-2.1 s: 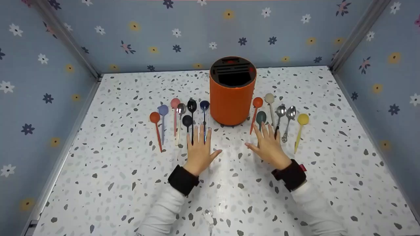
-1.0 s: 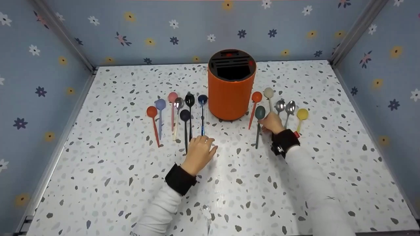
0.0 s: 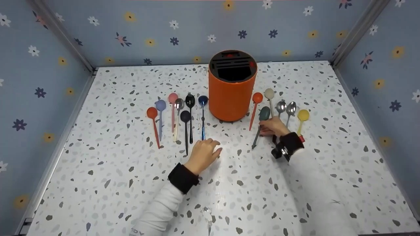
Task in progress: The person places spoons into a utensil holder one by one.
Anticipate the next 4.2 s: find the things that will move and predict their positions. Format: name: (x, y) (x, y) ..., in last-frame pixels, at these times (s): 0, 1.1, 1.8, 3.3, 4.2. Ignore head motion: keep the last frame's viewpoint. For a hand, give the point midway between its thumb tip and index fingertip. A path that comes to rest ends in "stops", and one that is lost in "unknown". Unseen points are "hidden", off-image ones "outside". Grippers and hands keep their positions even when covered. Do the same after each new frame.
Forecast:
dark green spoon: (260, 128) (247, 133) (244, 135) (248, 119) (251, 101)
left hand: (216, 143) (232, 145) (234, 148) (236, 136) (237, 119)
right hand: (254, 121) (243, 126) (240, 129) (243, 114) (246, 96)

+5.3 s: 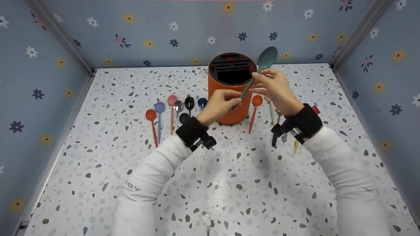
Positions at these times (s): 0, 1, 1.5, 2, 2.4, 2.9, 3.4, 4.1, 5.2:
dark green spoon: (255, 75) (257, 61) (261, 50) (255, 50) (251, 58) (250, 61) (239, 81) stops
left hand: (237, 95) (235, 84) (230, 82) (225, 92) (220, 99) (220, 109) (220, 116) (215, 122) (215, 130)
right hand: (251, 72) (255, 55) (258, 43) (251, 47) (246, 54) (243, 59) (249, 60) (269, 71) (275, 104)

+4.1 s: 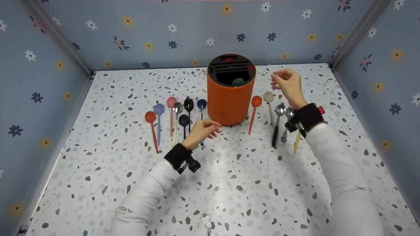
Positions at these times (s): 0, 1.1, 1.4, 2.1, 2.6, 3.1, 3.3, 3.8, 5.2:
steel spoon with dark handle: (278, 125) (278, 125) (278, 125) (278, 124) (278, 124) (278, 125) (278, 126) (278, 127) (265, 128)
left hand: (214, 123) (215, 131) (215, 133) (218, 137) (218, 139) (218, 140) (219, 140) (220, 141) (224, 142)
right hand: (268, 72) (275, 104) (277, 108) (275, 113) (275, 117) (274, 119) (274, 119) (273, 120) (260, 121)

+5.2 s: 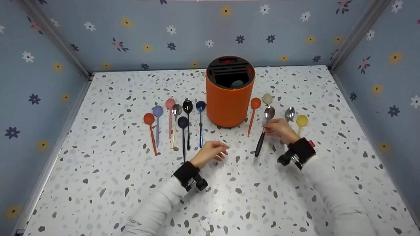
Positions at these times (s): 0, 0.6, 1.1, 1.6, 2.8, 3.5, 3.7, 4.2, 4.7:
steel spoon with dark handle: (264, 130) (254, 137) (247, 141) (244, 143) (248, 137) (250, 129) (250, 126) (252, 120) (252, 113)
left hand: (223, 145) (228, 148) (231, 151) (234, 154) (237, 150) (239, 143) (239, 141) (240, 136) (239, 129)
right hand: (259, 123) (249, 129) (243, 133) (241, 134) (245, 127) (247, 119) (248, 116) (249, 110) (250, 103)

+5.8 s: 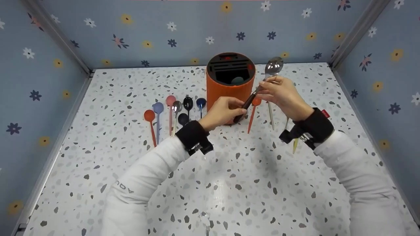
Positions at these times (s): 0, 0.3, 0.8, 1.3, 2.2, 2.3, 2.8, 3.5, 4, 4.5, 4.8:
steel spoon with dark handle: (257, 90) (258, 84) (260, 73) (263, 64) (273, 43) (272, 43) (264, 49) (256, 61) (253, 67) (232, 74) (232, 74)
left hand: (242, 106) (242, 100) (242, 91) (238, 88) (224, 102) (222, 103) (219, 109) (219, 114) (217, 117) (216, 120) (216, 121)
right hand: (257, 80) (258, 74) (260, 64) (263, 54) (272, 34) (271, 34) (260, 42) (252, 55) (248, 64) (255, 69) (262, 75)

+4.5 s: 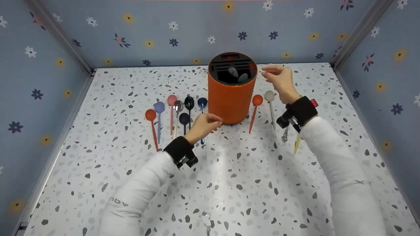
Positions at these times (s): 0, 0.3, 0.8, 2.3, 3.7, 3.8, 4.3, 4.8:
yellow spoon: (298, 140) (298, 140) (298, 140) (300, 131) (295, 128) (293, 128) (283, 124) (271, 124)
left hand: (217, 119) (217, 121) (216, 124) (213, 133) (215, 138) (216, 138) (217, 139) (221, 139)
right hand: (257, 69) (263, 75) (273, 85) (298, 119) (293, 118) (292, 118) (280, 115) (269, 115)

